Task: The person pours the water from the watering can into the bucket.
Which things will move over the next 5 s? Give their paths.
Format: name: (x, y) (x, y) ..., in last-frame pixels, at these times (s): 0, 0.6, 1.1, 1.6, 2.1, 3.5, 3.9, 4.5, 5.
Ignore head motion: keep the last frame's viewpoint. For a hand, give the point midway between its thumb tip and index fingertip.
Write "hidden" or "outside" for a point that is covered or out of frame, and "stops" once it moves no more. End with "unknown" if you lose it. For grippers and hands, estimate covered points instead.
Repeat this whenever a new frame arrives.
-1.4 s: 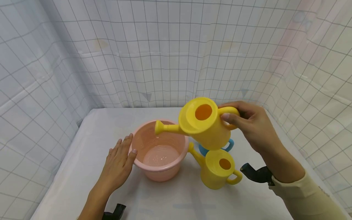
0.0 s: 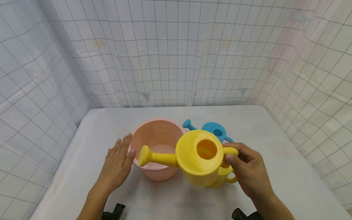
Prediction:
yellow watering can: (200, 157) (190, 177) (186, 187) (183, 189) (182, 190) (179, 192) stops
right hand: (217, 151) (207, 170) (201, 179) (198, 181) (195, 182) (191, 186) (190, 187) (189, 187) (195, 183)

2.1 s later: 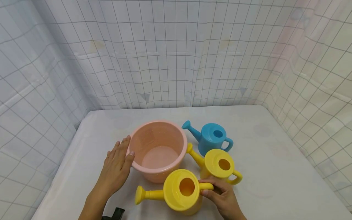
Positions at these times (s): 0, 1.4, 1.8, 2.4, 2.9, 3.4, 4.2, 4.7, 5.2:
right hand: (195, 184) (191, 189) (191, 189) (190, 190) (196, 186) (211, 179) (234, 166) (234, 164) (230, 167)

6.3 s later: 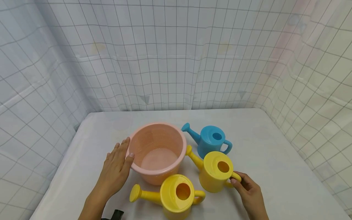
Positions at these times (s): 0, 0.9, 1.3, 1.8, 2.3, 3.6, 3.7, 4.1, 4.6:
yellow watering can: (216, 172) (216, 172) (218, 172) (221, 172) (222, 173) (234, 161) (235, 159) (234, 153) (228, 148)
right hand: (225, 174) (226, 173) (229, 172) (231, 172) (233, 172) (248, 161) (248, 159) (249, 152) (242, 147)

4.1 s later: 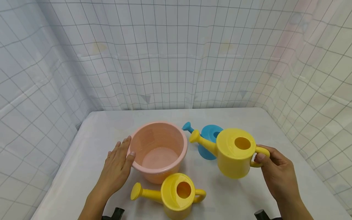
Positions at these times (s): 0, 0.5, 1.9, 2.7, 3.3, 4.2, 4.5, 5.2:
yellow watering can: (235, 152) (228, 147) (217, 132) (213, 128) (211, 124) (209, 120) stops
right hand: (250, 151) (243, 146) (230, 124) (223, 117) (219, 112) (215, 107) (213, 106) (210, 104)

